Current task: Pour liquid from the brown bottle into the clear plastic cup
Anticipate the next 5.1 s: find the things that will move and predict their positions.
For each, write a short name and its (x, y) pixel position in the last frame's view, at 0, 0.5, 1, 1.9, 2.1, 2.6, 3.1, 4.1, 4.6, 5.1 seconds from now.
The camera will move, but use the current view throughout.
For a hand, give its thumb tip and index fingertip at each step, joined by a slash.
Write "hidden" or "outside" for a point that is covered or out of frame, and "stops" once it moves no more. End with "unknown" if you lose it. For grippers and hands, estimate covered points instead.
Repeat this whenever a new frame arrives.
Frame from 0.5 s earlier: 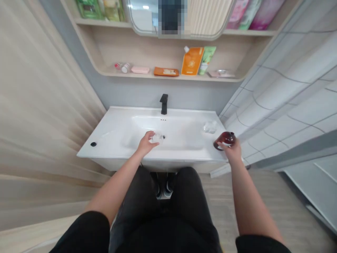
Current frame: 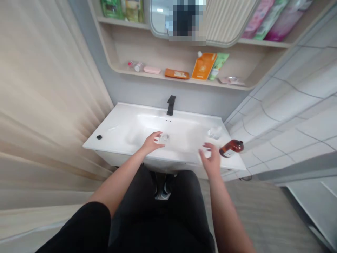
clear plastic dispenser bottle: (162, 139) (166, 143) (173, 140) (174, 141) (174, 142) (174, 143) (174, 142) (172, 143) (174, 144) (174, 149)
white pump cap: (112, 129) (112, 129) (128, 130) (165, 133) (170, 138) (171, 138) (172, 138) (169, 141) (170, 140) (172, 138)
left hand: (165, 146)/(162, 134) (163, 149)/(165, 140) (115, 128)/(113, 127) (166, 136)/(165, 134) (170, 141)/(170, 139) (168, 143)/(173, 142) (171, 142)/(176, 135) (169, 144)/(175, 136) (173, 142)/(173, 140) (172, 141)/(173, 141)
right hand: (201, 151)/(207, 143) (168, 146)/(172, 137) (170, 144)/(174, 137) (168, 148)/(171, 136) (168, 148)/(170, 136) (169, 148)/(170, 137) (169, 149)/(170, 137) (169, 149)/(170, 138) (169, 150)/(169, 138) (174, 145)/(170, 140)

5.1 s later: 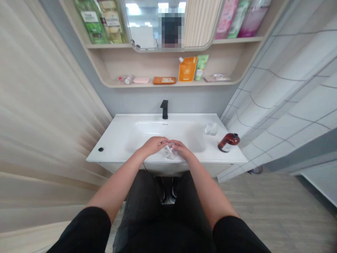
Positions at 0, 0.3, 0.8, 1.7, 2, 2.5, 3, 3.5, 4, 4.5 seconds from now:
clear plastic dispenser bottle: (170, 151) (166, 144) (118, 126) (114, 127) stops
white pump cap: (166, 141) (167, 140) (116, 122) (111, 123) stops
clear plastic dispenser bottle: (211, 130) (211, 130) (211, 130) (211, 130) (199, 134) (179, 142) (164, 146) (164, 151) stops
white pump cap: (214, 126) (214, 126) (214, 126) hidden hidden (181, 135) (164, 142) (165, 146) stops
left hand: (167, 144)/(169, 143) (169, 150)/(167, 140) (123, 128)/(116, 126) (155, 146)/(153, 147) (154, 146)/(153, 144) (162, 151)/(161, 138) (165, 153)/(161, 142) (164, 149)/(166, 143) (168, 150)/(166, 145) (168, 152)/(166, 145)
right hand: (170, 147)/(167, 143) (170, 146)/(169, 139) (169, 144)/(168, 140) (210, 123)/(210, 123) unknown

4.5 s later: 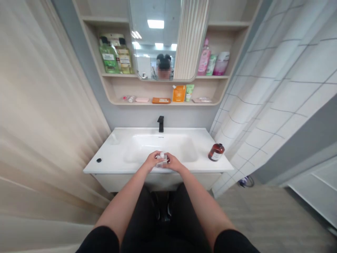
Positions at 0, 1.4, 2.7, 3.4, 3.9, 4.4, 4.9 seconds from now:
white pump cap: (162, 155) (161, 154) (160, 152) (142, 140) (132, 142) (123, 145) (115, 147)
left hand: (164, 160)/(162, 154) (163, 156)/(163, 154) (162, 154)/(161, 152) (145, 141)/(144, 141) (117, 152)/(117, 151) unknown

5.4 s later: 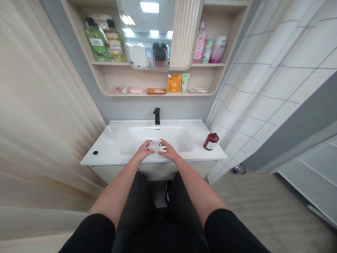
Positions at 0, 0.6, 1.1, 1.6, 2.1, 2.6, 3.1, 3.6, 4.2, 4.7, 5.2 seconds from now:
brown bottle with white label: (211, 141) (211, 141) (200, 136) (169, 141) (165, 144) stops
clear plastic dispenser bottle: (154, 146) (151, 144) (152, 144) (151, 143) (152, 142) (153, 137) stops
left hand: (156, 152)/(153, 143) (153, 148)/(150, 140) (153, 148)/(150, 140) (153, 148)/(151, 140) (153, 146)/(151, 138) (155, 143)/(154, 133) (155, 144)/(156, 134) stops
right hand: (159, 153)/(160, 141) (208, 142)/(222, 138) (194, 138)/(201, 134) (165, 144)/(169, 138) (162, 150)/(165, 141) stops

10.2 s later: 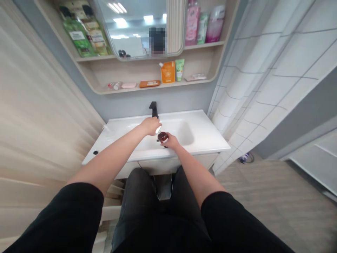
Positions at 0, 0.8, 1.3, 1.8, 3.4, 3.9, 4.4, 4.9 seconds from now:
brown bottle with white label: (163, 138) (164, 137) (165, 137) (165, 136) (207, 130) stops
clear plastic dispenser bottle: (157, 129) hidden hidden hidden (143, 139) (144, 139) (150, 142) (151, 142)
left hand: (155, 132)/(160, 128) (159, 130)/(164, 128) (164, 129)/(166, 130) (161, 130)/(165, 129) (146, 143)/(140, 138) (147, 144)/(141, 138) (150, 148)/(147, 137) (145, 147)/(146, 136)
right hand: (161, 144)/(163, 137) (161, 143)/(164, 134) (161, 142)/(165, 133) (161, 142)/(165, 133) (202, 131)/(209, 127) (199, 132)/(204, 128) (151, 150)/(152, 135) (154, 148)/(156, 139)

